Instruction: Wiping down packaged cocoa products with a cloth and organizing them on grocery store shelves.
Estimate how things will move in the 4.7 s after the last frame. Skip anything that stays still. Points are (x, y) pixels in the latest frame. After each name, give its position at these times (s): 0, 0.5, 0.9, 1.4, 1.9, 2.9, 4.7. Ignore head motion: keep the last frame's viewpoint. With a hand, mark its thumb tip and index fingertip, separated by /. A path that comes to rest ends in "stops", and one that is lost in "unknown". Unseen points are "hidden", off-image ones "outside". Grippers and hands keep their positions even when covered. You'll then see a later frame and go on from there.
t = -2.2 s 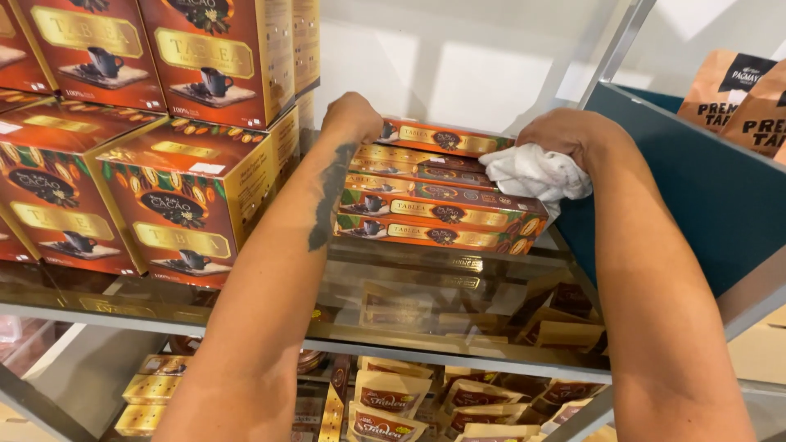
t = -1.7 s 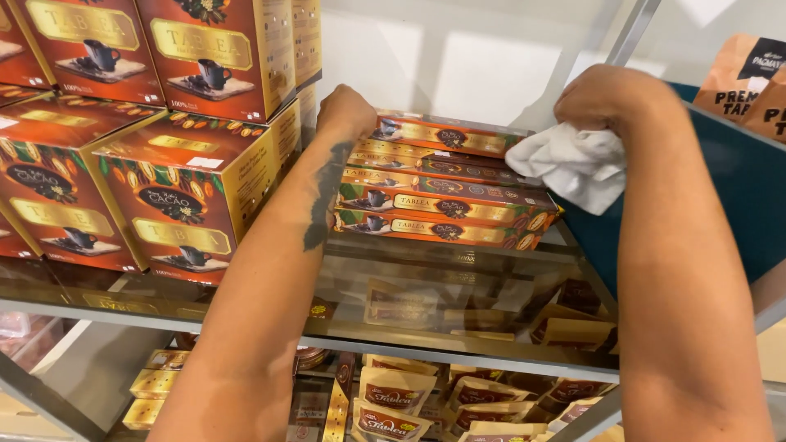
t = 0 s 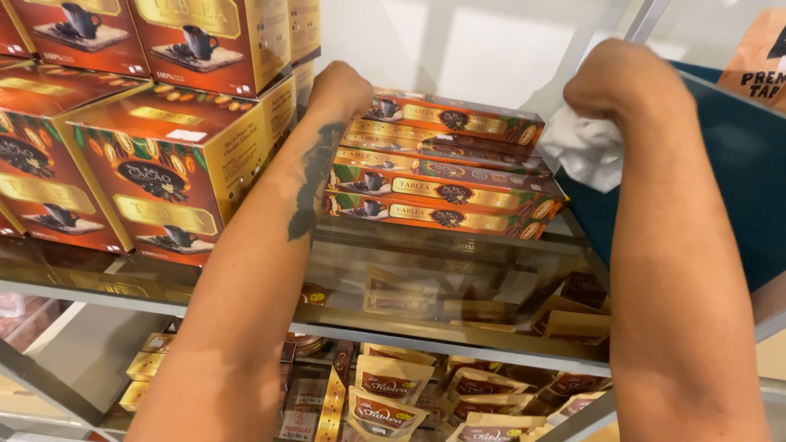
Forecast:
white cloth: (582, 147) (488, 263) (402, 368) outside outside (306, 354) (629, 163)
long orange Tablea box: (335, 390) (335, 390) (335, 390) (335, 390) (332, 358) (200, 417) (535, 92)

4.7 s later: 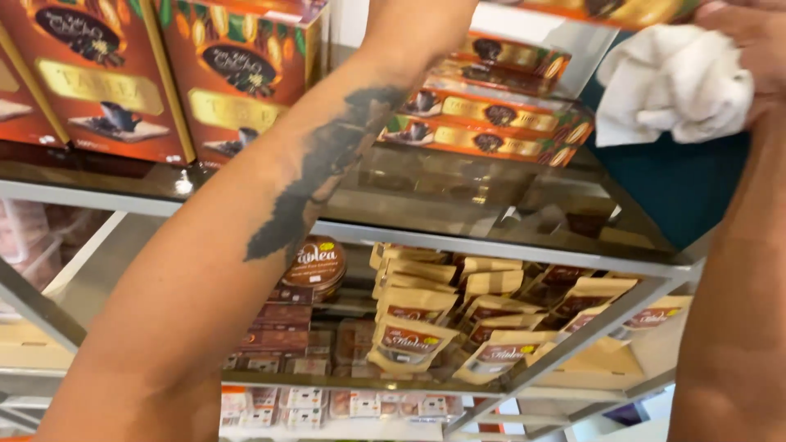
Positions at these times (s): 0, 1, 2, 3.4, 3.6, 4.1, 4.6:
white cloth: (669, 86) (593, 92) (633, 105) (580, 155) (421, 375) (331, 346) (337, 345)
long orange Tablea box: (589, 10) (501, 39) (511, 62) hidden hidden hidden hidden
long orange Tablea box: (235, 338) (235, 338) (235, 338) (235, 338) (235, 338) (235, 338) (252, 323)
left hand: outside (381, 18)/(373, 12) (433, 54)/(437, 37) (386, 254)/(416, 195) (238, 347)/(239, 296) (181, 314)/(164, 306) (186, 324)/(170, 324)
right hand: (723, 44)/(728, 31) (602, 38)/(601, 45) (680, 71)/(681, 69) (573, 221)/(546, 194) (425, 365)/(407, 320) (326, 323)/(337, 292) (339, 319)/(347, 291)

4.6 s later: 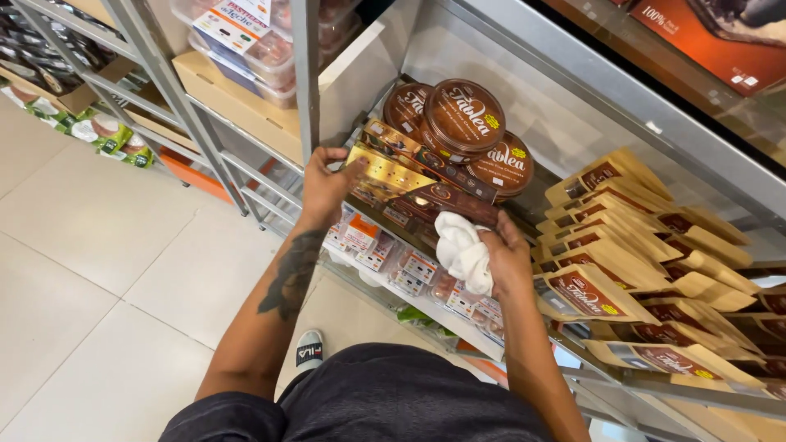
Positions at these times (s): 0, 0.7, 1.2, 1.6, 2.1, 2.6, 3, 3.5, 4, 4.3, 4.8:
white cloth: (463, 252) (412, 211) (538, 180) (470, 161) (500, 244) (498, 245) (508, 256) (698, 417) outside outside outside
long orange Tablea box: (420, 192) (452, 188) (429, 188) (423, 188) (412, 192) (410, 194) (421, 203) (544, 302) outside outside outside
left hand: (360, 161)/(344, 153) (368, 209)/(384, 206) (362, 220)/(368, 185) (370, 228)/(356, 163) (314, 182)/(326, 180) (322, 192)/(336, 180) (309, 170)/(345, 193) (368, 309)/(404, 217) unknown
right hand: (480, 231)/(496, 210) (413, 241)/(426, 209) (547, 173)/(555, 151) (475, 199)/(454, 176) (499, 212)/(495, 185) (507, 206)/(498, 196) (514, 210)/(514, 185) (729, 356)/(757, 302) outside outside outside

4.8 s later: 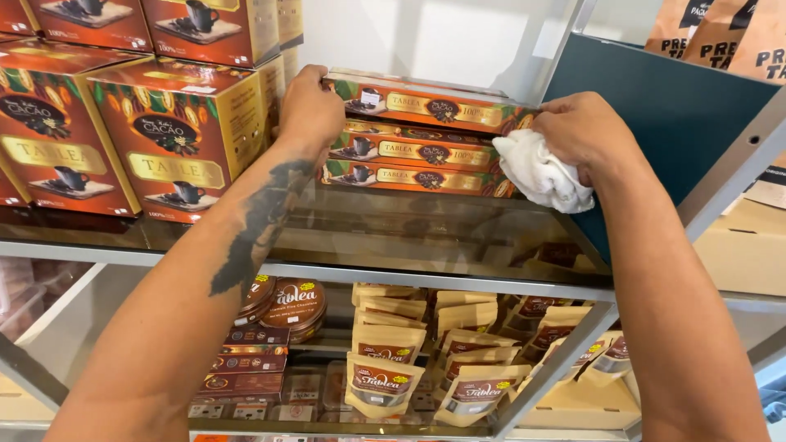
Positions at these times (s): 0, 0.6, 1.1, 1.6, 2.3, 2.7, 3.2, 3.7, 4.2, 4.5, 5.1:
white cloth: (543, 171) (559, 184) (567, 197) (547, 197) (553, 207) (554, 183) (526, 169) (556, 176) (546, 215) (545, 209) (566, 210)
long orange Tablea box: (432, 106) (431, 118) (430, 124) (427, 120) (427, 127) stops
left hand: (324, 94)/(322, 70) (337, 103)/(329, 82) (344, 114)/(338, 86) (342, 116)/(336, 87) (343, 133)/(309, 82) (380, 125)/(388, 88) (391, 157)/(413, 142) (391, 130)/(402, 114) (300, 70)/(343, 102) (318, 75)/(354, 118) (345, 92)/(318, 87)
right hand: (538, 120)/(533, 121) (574, 148)/(559, 121) (552, 161)/(553, 130) (514, 169)/(528, 108) (524, 178)/(542, 145) (532, 144)/(528, 106) (489, 142)/(502, 117) (550, 142)/(534, 109) (520, 178)/(516, 147) (521, 171)/(516, 147) (551, 172)/(576, 123)

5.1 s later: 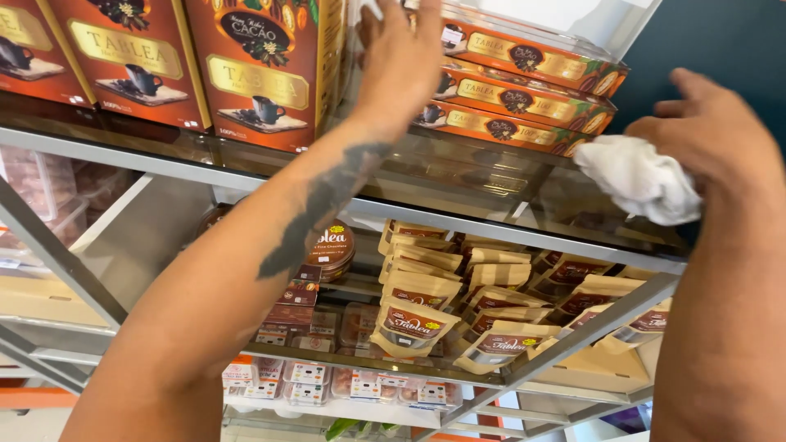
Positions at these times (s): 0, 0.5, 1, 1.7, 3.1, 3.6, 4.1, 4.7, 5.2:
white cloth: (639, 177) (428, 320) (327, 308) (336, 287) (402, 389) (514, 269) (641, 133) (619, 154) (616, 174)
long orange Tablea box: hidden (247, 271) (247, 271) (217, 293) (236, 341) (480, 170) (566, 55) (552, 71) (546, 70)
left hand: outside (391, 353)/(391, 305) (215, 312)/(210, 266) (195, 316)/(196, 284) (115, 366)/(135, 331) (396, 196)/(350, 95) (455, 19)/(432, 26) (445, 39)/(439, 40) (448, 56)/(413, 22)
right hand: (637, 131)/(680, 77) (453, 333)/(469, 299) (327, 317)/(336, 286) (334, 287)/(344, 263) (407, 352)/(408, 316) unknown

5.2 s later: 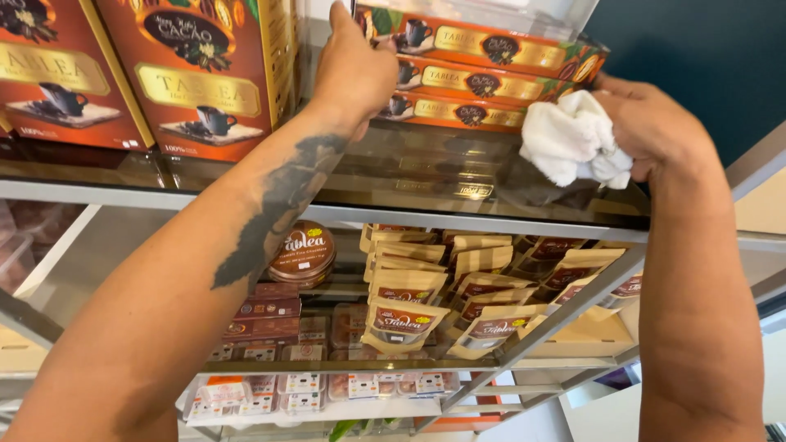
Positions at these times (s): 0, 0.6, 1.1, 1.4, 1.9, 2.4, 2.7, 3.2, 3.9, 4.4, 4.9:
white cloth: (572, 140) (568, 140) (588, 161) (434, 163) (257, 298) (313, 349) (316, 347) (300, 323) (227, 343) (313, 305) (285, 301)
long orange Tablea box: (489, 44) (484, 43) (457, 60) (457, 60) hidden hidden hidden hidden hidden hidden hidden
long orange Tablea box: (139, 344) (139, 344) (139, 344) (139, 344) (139, 344) (207, 330) (217, 335) (189, 345) (140, 369) (189, 351) (189, 336)
left hand: (388, 41)/(346, 8) (372, 40)/(357, 12) (383, 163)/(348, 68) (292, 302)/(299, 262) (183, 332)/(170, 313) (169, 329)/(157, 335) (169, 341)/(157, 347) (148, 346)/(162, 340) (172, 384)/(148, 322) (153, 365)/(154, 343) (135, 369)/(156, 352)
right hand: (586, 91)/(583, 81) (573, 93)/(564, 82) (597, 132)/(626, 121) (423, 183)/(447, 135) (281, 323)/(256, 291) (308, 319)/(305, 323) (311, 318)/(308, 321) (297, 315)/(303, 298) (236, 351)/(220, 324) (320, 312)/(303, 290) (285, 334)/(262, 327)

